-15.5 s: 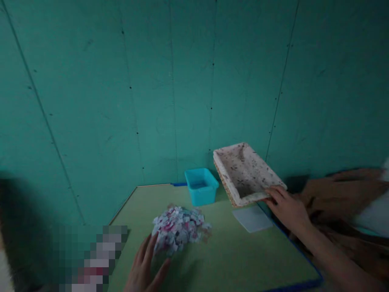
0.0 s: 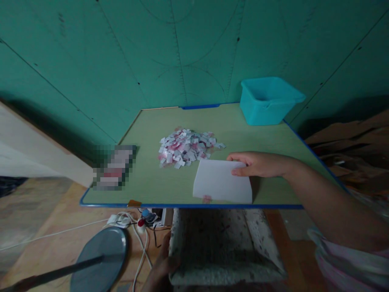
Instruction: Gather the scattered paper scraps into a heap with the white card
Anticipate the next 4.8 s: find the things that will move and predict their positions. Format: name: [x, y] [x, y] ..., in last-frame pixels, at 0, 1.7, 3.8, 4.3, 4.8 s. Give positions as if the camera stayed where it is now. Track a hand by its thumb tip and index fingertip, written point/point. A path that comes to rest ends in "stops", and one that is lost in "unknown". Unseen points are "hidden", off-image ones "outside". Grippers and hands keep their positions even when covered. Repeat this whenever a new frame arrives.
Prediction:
white card: [222, 181] [237, 132] [237, 145] [235, 151] [231, 153]
right hand: [233, 174]/[229, 172] [251, 124]/[249, 122] [246, 136]/[246, 132] [244, 140]/[242, 136] [240, 144]/[237, 138]

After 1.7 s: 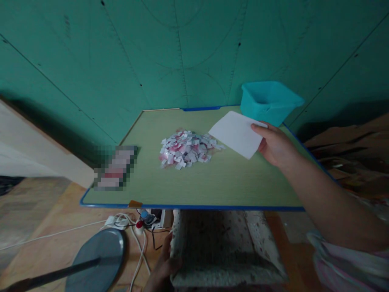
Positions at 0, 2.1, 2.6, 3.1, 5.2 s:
white card: [238, 134] [238, 147] [236, 153] [232, 155] [219, 174]
right hand: [252, 126]/[250, 124] [247, 138]/[247, 134] [245, 142]/[243, 138] [241, 146]/[238, 140] [231, 167]/[225, 163]

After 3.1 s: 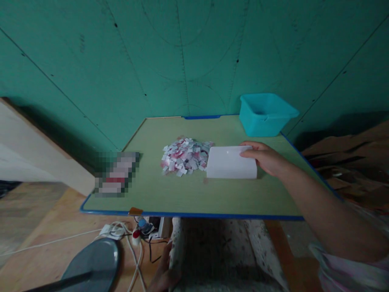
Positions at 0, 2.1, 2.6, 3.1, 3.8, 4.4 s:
white card: [232, 162] [220, 181] [220, 180] [219, 183] [218, 192] [219, 193]
right hand: [240, 154]/[237, 148] [231, 174]/[225, 171] [231, 174]/[226, 170] [230, 175]/[225, 172] [229, 184]/[224, 180] [231, 185]/[223, 180]

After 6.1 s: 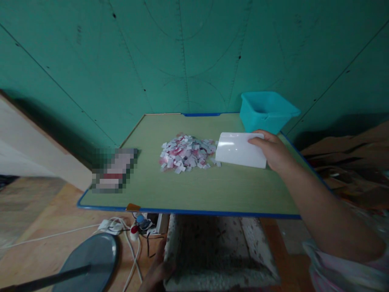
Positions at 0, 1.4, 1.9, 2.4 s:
white card: [241, 150] [238, 147] [233, 147] [229, 154]
right hand: [249, 140]/[249, 139] [248, 139]/[249, 137] [243, 141]/[241, 139] [238, 147]/[236, 145]

